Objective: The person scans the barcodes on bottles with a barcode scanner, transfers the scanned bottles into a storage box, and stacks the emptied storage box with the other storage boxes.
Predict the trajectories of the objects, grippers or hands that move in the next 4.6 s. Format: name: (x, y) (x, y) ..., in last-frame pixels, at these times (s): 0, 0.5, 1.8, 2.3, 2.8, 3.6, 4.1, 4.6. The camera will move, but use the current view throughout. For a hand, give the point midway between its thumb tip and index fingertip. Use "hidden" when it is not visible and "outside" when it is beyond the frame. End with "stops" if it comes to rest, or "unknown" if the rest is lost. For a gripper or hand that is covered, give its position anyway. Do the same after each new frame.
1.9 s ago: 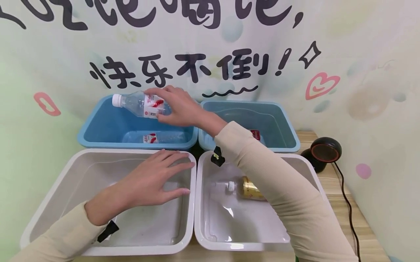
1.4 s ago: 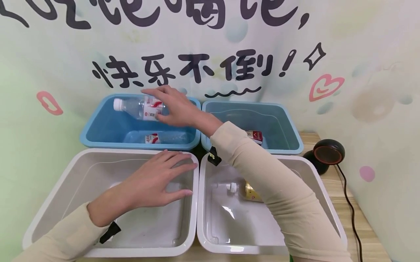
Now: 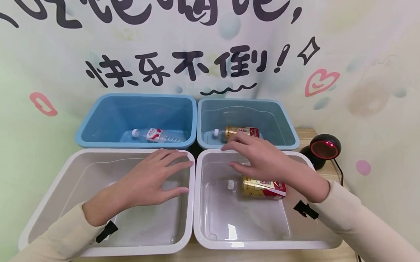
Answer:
tea bottle with gold and red label: (258, 187) (258, 187) (254, 189) (254, 194) (253, 194) (251, 193) (253, 195) (267, 185)
right hand: (225, 160) (236, 172) (248, 188) (244, 193) (242, 192) (239, 191) (241, 192) (254, 182)

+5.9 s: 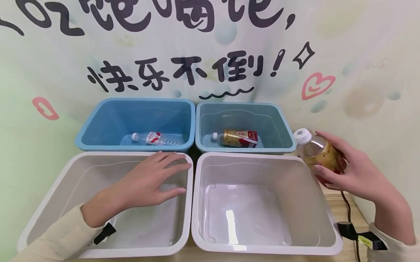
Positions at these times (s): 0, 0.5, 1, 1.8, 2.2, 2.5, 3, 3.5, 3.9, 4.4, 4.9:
tea bottle with gold and red label: (323, 158) (336, 163) (331, 165) (332, 157) (338, 157) (338, 157) (336, 157) (341, 159) stops
right hand: (314, 152) (335, 154) (332, 155) (337, 150) (347, 149) (340, 150) (340, 150) (345, 150) stops

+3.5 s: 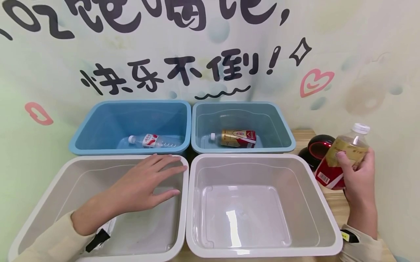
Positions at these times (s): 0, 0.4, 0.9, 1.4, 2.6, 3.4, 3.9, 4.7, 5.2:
tea bottle with gold and red label: (341, 158) (343, 159) (342, 157) (341, 157) (344, 154) (343, 153) (337, 152) (330, 152) (331, 152)
right hand: (345, 148) (348, 147) (349, 148) (345, 149) (343, 148) (347, 148) (339, 149) (332, 149) (333, 149)

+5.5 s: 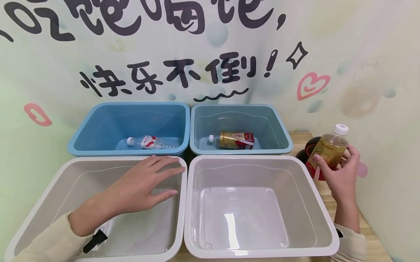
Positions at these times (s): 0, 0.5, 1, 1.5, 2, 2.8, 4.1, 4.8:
tea bottle with gold and red label: (327, 153) (324, 148) (316, 136) (289, 118) (260, 115) (241, 117) (232, 139) (232, 139)
right hand: (328, 150) (325, 145) (313, 131) (284, 120) (260, 116) (243, 118) (259, 130) (274, 143)

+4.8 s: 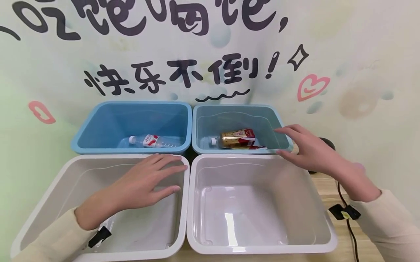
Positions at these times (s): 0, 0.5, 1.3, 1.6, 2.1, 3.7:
white plastic storage box: (256, 203) (256, 203) (263, 204) (264, 205) (270, 208) (284, 203)
left hand: (183, 178) (187, 178) (197, 181) (204, 184) (214, 177) (198, 174)
right hand: (275, 143) (298, 164) (310, 193) (317, 195) (325, 198) unknown

